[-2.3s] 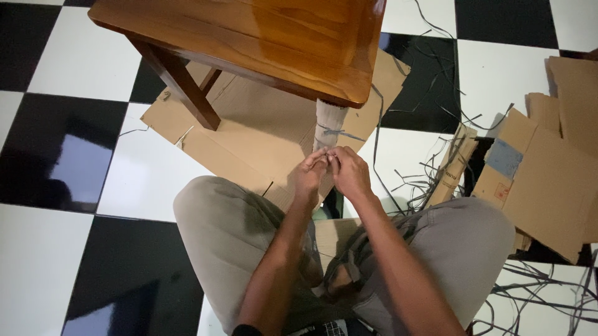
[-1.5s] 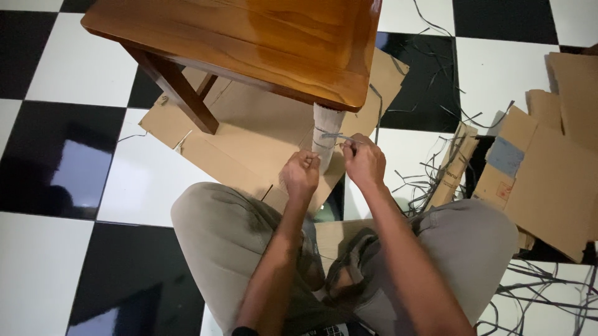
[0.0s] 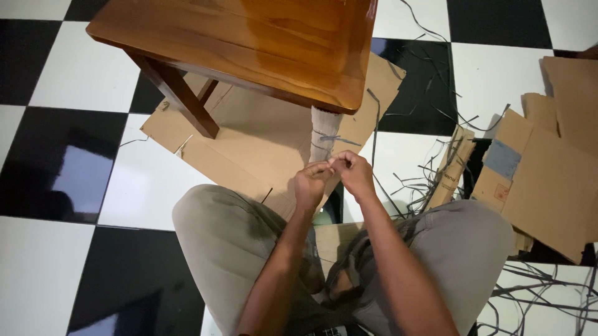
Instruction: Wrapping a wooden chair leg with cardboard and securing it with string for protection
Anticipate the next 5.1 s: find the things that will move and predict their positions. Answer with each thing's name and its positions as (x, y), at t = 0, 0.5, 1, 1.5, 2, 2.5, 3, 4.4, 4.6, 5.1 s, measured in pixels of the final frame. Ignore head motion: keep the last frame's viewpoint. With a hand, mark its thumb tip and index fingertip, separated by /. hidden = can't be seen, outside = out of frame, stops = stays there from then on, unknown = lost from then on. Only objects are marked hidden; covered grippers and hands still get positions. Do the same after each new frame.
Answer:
dark gray plastic string piece: (329, 161) (327, 159) (327, 154) (326, 153) (325, 152) (327, 152) (324, 151) stops
left hand: (332, 173)/(331, 168) (323, 170)/(325, 165) (308, 147)/(321, 151) (322, 155)/(325, 158) (324, 154)/(326, 154) (323, 155)/(326, 155) (319, 155)/(323, 158) (316, 154)/(315, 152) (315, 155)/(316, 153) (313, 162)/(310, 156)
right hand: (332, 163)/(331, 162) (334, 160)/(326, 154) (333, 156)/(330, 153) (333, 156)/(329, 152) (333, 156)/(330, 151) (334, 155)/(332, 152) (329, 157)/(325, 153) (338, 162)/(341, 160) (334, 166)/(337, 166) (326, 181)/(326, 180)

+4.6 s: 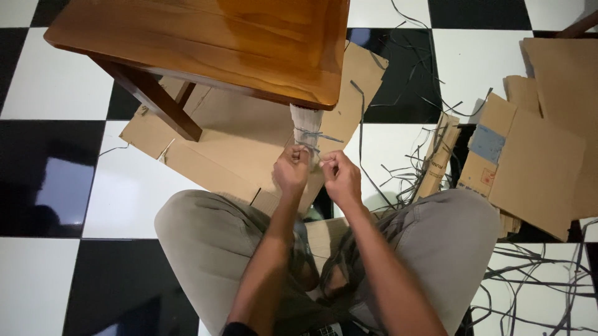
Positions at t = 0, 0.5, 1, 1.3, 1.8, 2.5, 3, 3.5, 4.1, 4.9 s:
dark gray plastic string piece: hidden hidden hidden hidden hidden (387, 171) (389, 175) (378, 174) (334, 175) (369, 136)
left hand: (303, 153)/(304, 150) (301, 159)/(298, 153) (327, 189)/(324, 190) (337, 201)/(333, 199) (329, 209)/(329, 207) (340, 192)/(340, 188) (336, 202)/(335, 200) (337, 199)/(336, 195) (335, 178)/(345, 185) (284, 155)/(288, 151)
right hand: (322, 163)/(325, 162) (315, 178)/(315, 177) (340, 196)/(338, 194) (367, 193)/(370, 188) (384, 186)/(386, 177) (386, 160)/(383, 157) (387, 193)/(388, 184) (378, 176)/(374, 175) (351, 167)/(355, 149) (376, 141)/(372, 145)

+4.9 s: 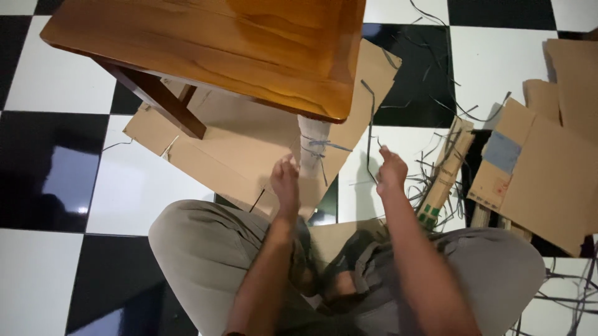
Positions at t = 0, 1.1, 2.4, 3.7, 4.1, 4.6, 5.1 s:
dark gray plastic string piece: (377, 142) (314, 160) (308, 183) (309, 177) (313, 173) (314, 170) (316, 175)
left hand: (287, 159)/(292, 155) (296, 163)/(295, 168) (312, 180)/(310, 177) (306, 180)/(305, 182) (308, 172)/(309, 172) (312, 171)/(307, 172) (311, 181)/(311, 174)
right hand: (384, 148)/(380, 151) (335, 154)/(334, 158) (310, 193)/(312, 198) (315, 178)/(311, 176) (316, 176)/(319, 180) (319, 171)/(321, 172) (316, 179)/(319, 178)

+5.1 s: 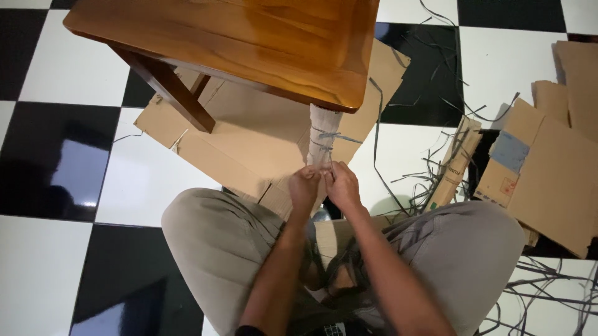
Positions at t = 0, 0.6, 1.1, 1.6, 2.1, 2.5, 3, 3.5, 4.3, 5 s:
dark gray plastic string piece: (323, 170) (325, 162) (325, 162) (329, 172) (328, 165) stops
left hand: (318, 176)/(318, 169) (313, 165)/(312, 164) (319, 170)/(317, 170) (328, 170)/(328, 170) (329, 172)/(326, 169) (320, 174)/(321, 166) (321, 160)/(321, 163) (322, 160)/(322, 167) (323, 160)/(323, 168) (323, 165)/(323, 162)
right hand: (324, 173)/(327, 173) (343, 155)/(344, 156) (349, 156)/(346, 160) (329, 172)/(325, 177) (327, 162)/(329, 164) stops

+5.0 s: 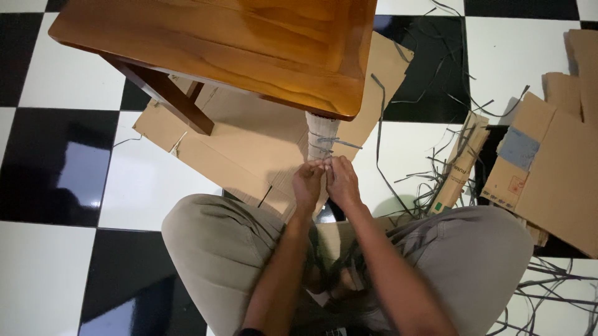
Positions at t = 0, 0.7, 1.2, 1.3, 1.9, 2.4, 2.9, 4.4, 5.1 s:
left hand: (321, 168)/(322, 164) (320, 166)/(321, 163) (313, 162)/(312, 160) (313, 161)/(312, 160) (326, 164)/(322, 163) (320, 172)/(319, 173) (329, 195)/(329, 194) (349, 183)/(345, 181) (340, 190)/(335, 192)
right hand: (327, 165)/(327, 166) (327, 165)/(327, 164) (331, 164)/(334, 161) (332, 163)/(335, 161) (330, 171)/(331, 174) (328, 184)/(331, 186) (357, 201)/(357, 200) (353, 200)/(349, 195) (351, 199)/(352, 187)

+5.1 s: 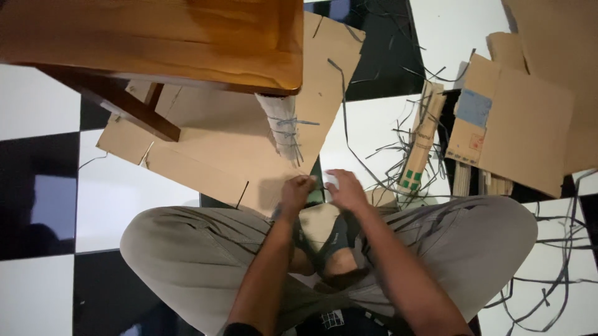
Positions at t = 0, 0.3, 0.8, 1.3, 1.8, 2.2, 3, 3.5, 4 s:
thin dark plastic string piece: (315, 184) (308, 179) (293, 184) (278, 178) (278, 155) (304, 155) (302, 166) (297, 185) (299, 184)
left hand: (316, 179)/(312, 181) (313, 181)/(311, 186) (285, 179)/(292, 182) (272, 176)/(275, 177) (276, 153)/(275, 154) (280, 139)/(290, 142) (279, 168)/(276, 168) (290, 184)/(289, 185) (299, 180)/(302, 188)
right hand: (327, 185)/(326, 173) (315, 188)/(314, 178) (304, 186)/(306, 190) (290, 181)/(291, 184) (334, 168)/(334, 173) (319, 140)/(319, 143) (316, 164)/(315, 168) (306, 182)/(306, 182) (302, 192)/(303, 195)

